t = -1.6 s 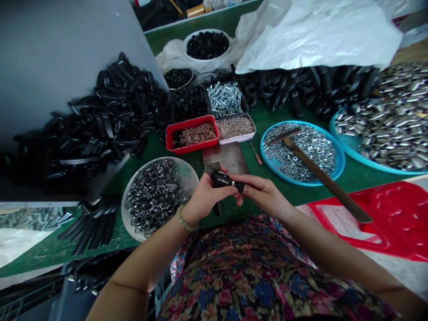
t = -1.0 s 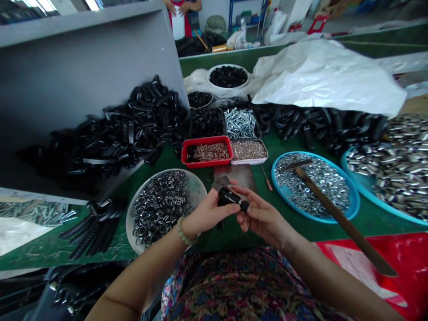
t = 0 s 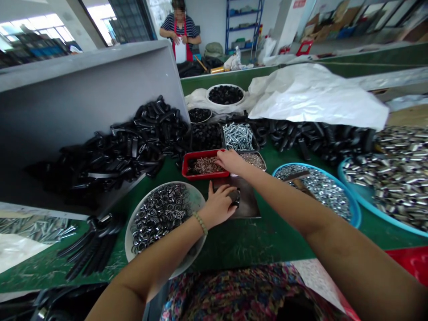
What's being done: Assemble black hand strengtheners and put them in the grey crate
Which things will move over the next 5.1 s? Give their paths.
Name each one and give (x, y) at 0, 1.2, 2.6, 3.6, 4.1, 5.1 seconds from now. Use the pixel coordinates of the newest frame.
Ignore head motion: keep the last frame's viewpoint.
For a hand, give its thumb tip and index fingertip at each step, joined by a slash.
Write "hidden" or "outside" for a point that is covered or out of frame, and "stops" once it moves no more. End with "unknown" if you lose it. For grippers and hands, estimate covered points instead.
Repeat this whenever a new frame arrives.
black hand strengthener: (234, 196) (236, 197) (231, 185) (230, 196) (239, 192) (242, 214)
wooden-handled hammer: (304, 189) (313, 197) (339, 211) stops
left hand: (236, 207)/(240, 195) (236, 207)/(233, 192) (246, 186)/(236, 178) (246, 201)/(229, 180) (253, 200)/(249, 197) (249, 199)/(243, 206)
right hand: (216, 161)/(219, 159) (299, 190)/(306, 185) unknown

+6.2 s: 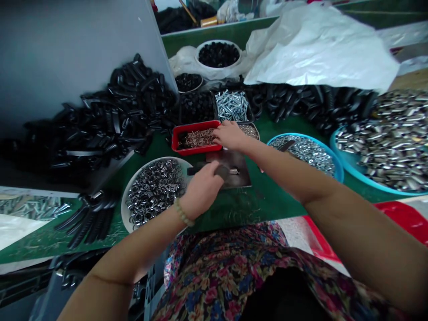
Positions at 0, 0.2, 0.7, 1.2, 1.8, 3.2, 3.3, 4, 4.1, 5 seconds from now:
black hand strengthener: (221, 171) (228, 170) (226, 173) (226, 173) (229, 174) (236, 166) (236, 166) (229, 174) stops
wooden-handled hammer: (288, 149) (288, 149) (288, 149) (288, 149) (288, 149) (325, 179) (323, 174) hidden hidden (317, 174)
black hooked plastic handle: hidden hidden (219, 164) (219, 164) hidden hidden (238, 175) (235, 182) stops
silver metal spring: (233, 171) (235, 173) (235, 169) (236, 168) (237, 168) (246, 158) (244, 154) (230, 163) stops
left hand: (225, 182)/(227, 181) (223, 175)/(223, 179) (203, 135)/(203, 134) (215, 154)/(215, 145) (226, 165)/(226, 164) (228, 172)/(230, 173) (229, 172)/(229, 177) (239, 129)/(237, 132) (238, 127)/(236, 130) (227, 168)/(224, 167)
right hand: (215, 141)/(217, 141) (216, 136)/(217, 139) (214, 135)/(213, 134) (241, 161)/(243, 165) (244, 165)/(244, 160) (287, 155)/(288, 147) (277, 150)/(277, 143) (245, 132)/(242, 132) (244, 131)/(241, 131) (233, 160)/(234, 160)

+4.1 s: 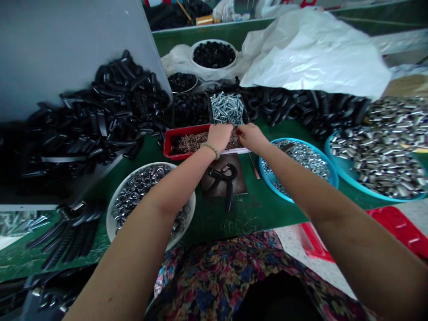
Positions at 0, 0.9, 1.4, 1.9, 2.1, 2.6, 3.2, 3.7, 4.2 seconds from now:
wooden-handled hammer: hidden (312, 181) (312, 181) (312, 181) (312, 181) (314, 181) (260, 186) (260, 186) (276, 192)
left hand: (233, 130)/(231, 133) (221, 175)/(218, 173) (220, 186)/(219, 184) (220, 187)/(220, 183) (221, 187)/(220, 183) (220, 187)/(220, 183) (220, 187)/(219, 186) (219, 183)/(214, 182) (231, 138)/(229, 138)
right hand: (239, 134)/(235, 134) (227, 165)/(229, 165) (229, 166)/(228, 167) (229, 163)/(228, 165) (229, 167)/(228, 168) (294, 169)/(297, 160) (249, 177)/(243, 162) (251, 180)/(244, 165) (268, 183)/(264, 166)

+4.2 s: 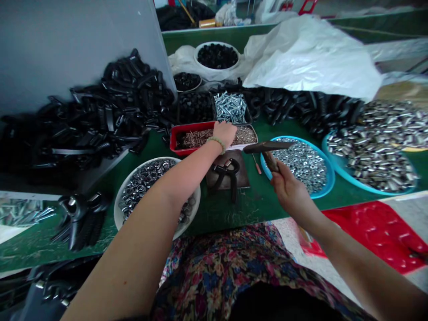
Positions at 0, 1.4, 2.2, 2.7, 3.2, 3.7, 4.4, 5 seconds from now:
black hand strengthener: (227, 175) (235, 174) (233, 174) (230, 174) (226, 176) (227, 174) (240, 168) (250, 162)
wooden-handled hammer: (281, 181) (274, 189) (269, 190) (263, 190) (262, 188) (306, 177) stops
black hooked plastic handle: (233, 182) (236, 183) (234, 183) (235, 184) (234, 184) (234, 183) (254, 181) (257, 169)
silver metal spring: (228, 163) (233, 163) (229, 164) (229, 165) (228, 165) (229, 164) (241, 155) (237, 155)
left hand: (236, 135)/(234, 135) (231, 170)/(226, 169) (226, 182)/(227, 181) (221, 182)/(222, 174) (215, 189)/(218, 182) (184, 131)/(187, 135) (220, 164)/(218, 157) (220, 186)/(223, 180)
right hand: (273, 175)/(268, 160) (273, 181)/(270, 170) (268, 183)/(263, 170) (259, 187)/(254, 170) (256, 185)/(248, 172) (269, 169)/(272, 166) (254, 170)/(255, 179) (249, 178)/(248, 168)

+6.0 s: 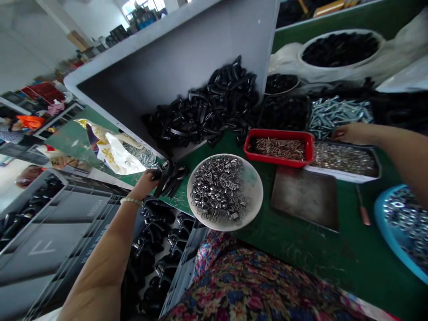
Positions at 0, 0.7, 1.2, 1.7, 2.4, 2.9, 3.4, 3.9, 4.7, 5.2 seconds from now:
black hand strengthener: (164, 175) (170, 175) (175, 171) hidden hidden hidden hidden hidden hidden hidden
silver bolt: hidden (334, 136) (355, 160) (345, 188) (310, 173) (307, 175) stops
left hand: (161, 180)/(161, 175) (167, 178)/(164, 176) (280, 120)/(280, 121) (280, 127)/(291, 121) (277, 113)/(282, 116) (281, 127)/(282, 123) (266, 109)/(269, 114) (279, 115)/(278, 120) (270, 100)/(273, 104) (273, 124)/(274, 124)
right hand: (330, 140)/(332, 143) (334, 135)/(337, 140) (354, 163)/(349, 158) (345, 190)/(341, 186) (310, 178)/(309, 172) (307, 180)/(306, 173) (306, 179)/(302, 174) stops

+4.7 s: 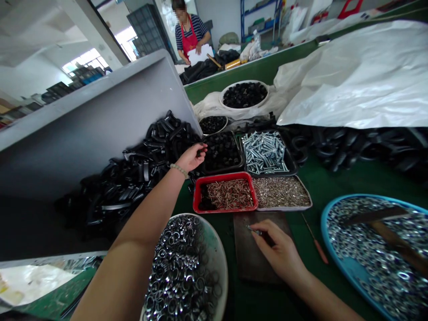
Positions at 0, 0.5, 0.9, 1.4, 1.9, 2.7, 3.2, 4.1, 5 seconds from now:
small black plastic knob: (200, 152) (207, 151) (213, 151) hidden hidden hidden hidden hidden hidden
left hand: (205, 149)/(209, 150) (217, 166)/(218, 166) (214, 148)/(219, 152) (226, 157)/(225, 157) (218, 164)/(218, 164) (213, 165)/(214, 166) (211, 154)/(210, 151) (199, 164)/(201, 160) (209, 200)/(214, 199)
right hand: (256, 234)/(251, 230) (256, 233)/(251, 230) (256, 233)/(251, 231) (256, 233)/(251, 230) (254, 233)/(251, 230) (256, 231)/(252, 228) (265, 219)/(258, 217) (217, 154)/(223, 157) (250, 180)/(244, 170)

